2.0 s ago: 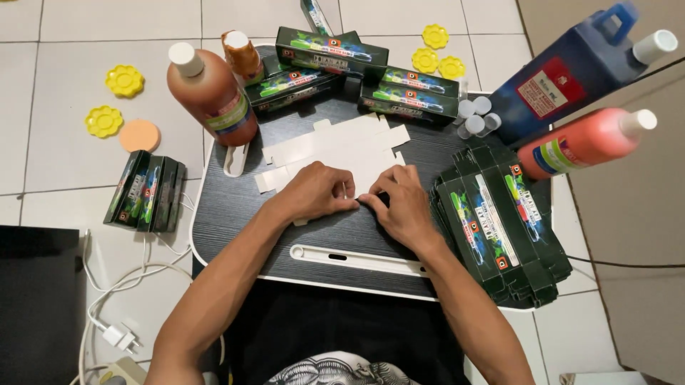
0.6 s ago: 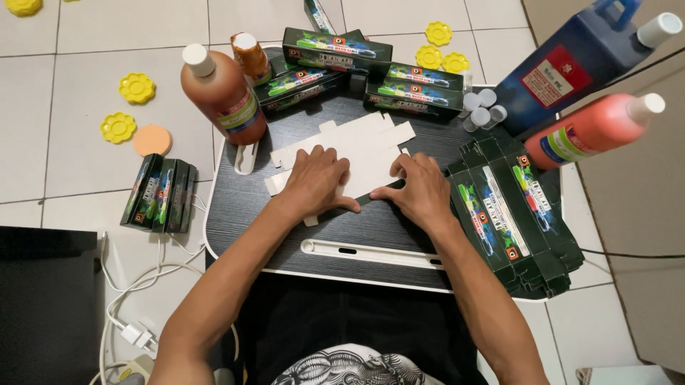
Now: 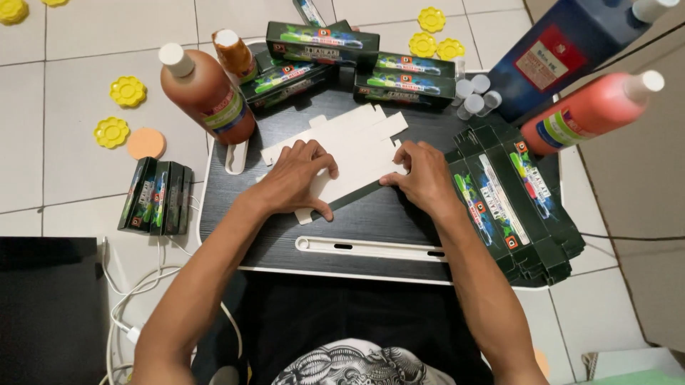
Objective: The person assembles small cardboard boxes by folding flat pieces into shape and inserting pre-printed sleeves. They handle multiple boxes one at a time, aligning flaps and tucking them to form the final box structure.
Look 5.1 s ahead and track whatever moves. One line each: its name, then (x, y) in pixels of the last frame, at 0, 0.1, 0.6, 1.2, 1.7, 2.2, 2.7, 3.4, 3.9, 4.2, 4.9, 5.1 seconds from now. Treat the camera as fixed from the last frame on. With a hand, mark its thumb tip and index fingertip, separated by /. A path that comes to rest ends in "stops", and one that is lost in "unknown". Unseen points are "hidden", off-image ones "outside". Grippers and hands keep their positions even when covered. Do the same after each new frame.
left hand: (330, 225)/(330, 178) (329, 225)/(331, 176) (352, 210)/(333, 177) (352, 205)/(333, 173) (379, 185)/(338, 159) (344, 217)/(333, 172) (322, 239)/(329, 180) (354, 202)/(331, 170) stops
right hand: (382, 183)/(398, 164) (383, 183)/(397, 165) (368, 184)/(391, 165) (376, 177)/(401, 161) (377, 178)/(404, 163) (376, 178)/(404, 163) (379, 176)/(405, 161) (367, 185)/(400, 160) (370, 181)/(401, 157) (368, 184)/(400, 159) (370, 180)/(400, 158) (380, 169)/(403, 155)

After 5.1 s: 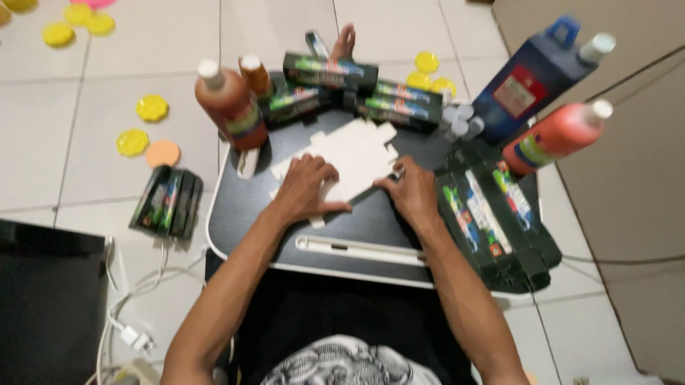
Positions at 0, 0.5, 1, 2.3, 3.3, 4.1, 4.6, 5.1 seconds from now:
flat cardboard box blank, printed dark green with white inside: (337, 169) (337, 173) (339, 168) (334, 186) stops
left hand: (349, 210)/(335, 180) (351, 215)/(334, 183) (347, 202)/(344, 197) (353, 195)/(348, 177) (347, 182)/(349, 177) stops
right hand: (375, 181)/(396, 170) (379, 193)/(383, 183) (378, 186)/(382, 180) (358, 186)/(366, 170) (333, 241)/(334, 222) (360, 190)/(362, 182) (367, 181)/(376, 168) (329, 243)/(336, 222)

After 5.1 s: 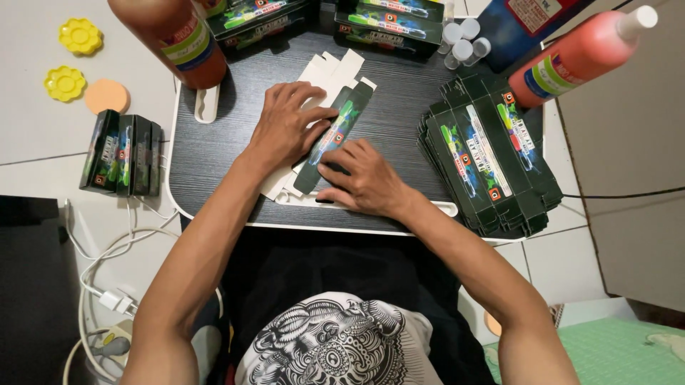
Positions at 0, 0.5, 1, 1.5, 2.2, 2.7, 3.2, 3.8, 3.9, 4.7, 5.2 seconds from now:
left hand: (328, 124)/(333, 114) (342, 138)/(322, 111) (344, 131)/(324, 130) (309, 115)/(291, 102) (329, 126)/(322, 96) stops
right hand: (313, 196)/(320, 171) (315, 204)/(317, 179) (358, 133)/(359, 135) (337, 138)/(340, 113) (353, 90)/(367, 91) (337, 125)/(365, 104) (319, 185)/(346, 151) (344, 123)/(373, 106) (348, 115)/(374, 105) (328, 150)/(362, 148) (317, 192)/(352, 171)

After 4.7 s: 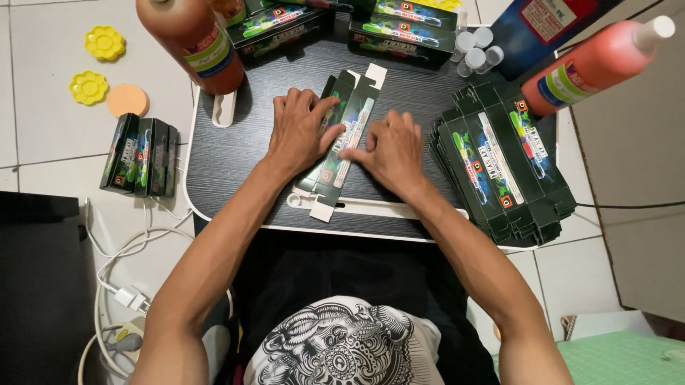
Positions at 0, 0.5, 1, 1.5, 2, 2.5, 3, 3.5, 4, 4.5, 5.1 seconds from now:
left hand: (342, 126)/(336, 103) (342, 127)/(337, 103) (341, 121)/(322, 115) (338, 106)/(333, 108) (331, 106)/(317, 100) (357, 146)/(354, 114) (354, 148)/(354, 114) (355, 148)/(355, 116) (359, 163)/(355, 115) stops
right hand: (340, 156)/(373, 154) (328, 197)/(363, 177) (347, 140)/(364, 143) (366, 108)/(357, 95) (360, 119)/(379, 98) (359, 127)/(375, 107) (366, 101)/(390, 104) (358, 183)/(384, 173) (360, 160)/(389, 146) (362, 103)/(394, 105) (364, 99)/(394, 109)

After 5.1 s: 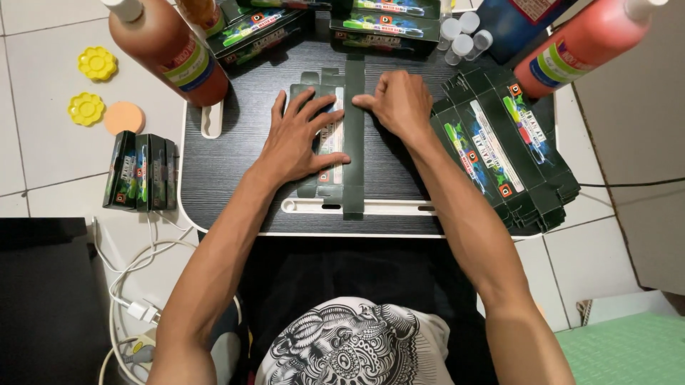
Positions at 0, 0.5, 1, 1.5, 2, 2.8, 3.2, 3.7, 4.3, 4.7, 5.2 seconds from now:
flat cardboard box blank, printed dark green with white inside: (327, 137) (331, 140) (322, 134) (322, 124) (331, 133) (323, 136) (325, 130) (331, 88) (337, 129) (339, 130) (325, 119)
left hand: (348, 161)/(343, 114) (351, 144)/(318, 85) (315, 109)/(280, 69) (303, 101)/(268, 65) (336, 125)/(317, 86) (360, 166)/(352, 118) (337, 136)/(301, 87) (258, 86)/(242, 69) (295, 112)/(281, 86) (298, 119)/(287, 91) (287, 95)/(277, 77)
right hand: (352, 98)/(383, 105) (350, 142)/(373, 114) (363, 94)/(364, 85) (354, 102)/(359, 89) (356, 115)/(367, 105) (363, 124)/(388, 119) (344, 128)/(368, 96) (382, 84)/(395, 67) (375, 113)/(369, 108) (379, 121)/(371, 96) (371, 120)/(378, 82)

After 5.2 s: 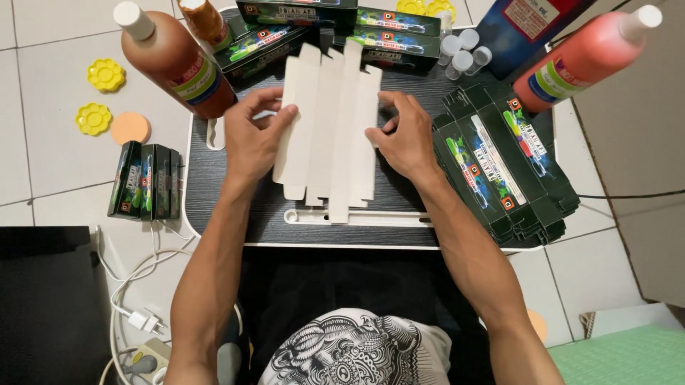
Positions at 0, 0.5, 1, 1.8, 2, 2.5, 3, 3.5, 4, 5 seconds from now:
flat cardboard box blank, printed dark green with white inside: (329, 130) (322, 139) (305, 119) (311, 120) stops
left hand: (292, 108)/(282, 90) (352, 173)/(359, 167) (343, 157)/(344, 149) (328, 170)/(296, 150) (318, 175)/(282, 154) (306, 181)/(279, 149) (326, 161)/(325, 146) (322, 152)/(312, 125) (333, 141)/(317, 122) (330, 155)/(285, 120)
right hand: (373, 132)/(381, 95) (419, 87)/(416, 81) (356, 150)/(357, 145) (353, 151)/(372, 123) (358, 149)/(379, 117) (376, 144)/(386, 116) (371, 152)/(369, 122) (363, 128)/(368, 104) (351, 126)/(363, 98) (347, 139)/(368, 83)

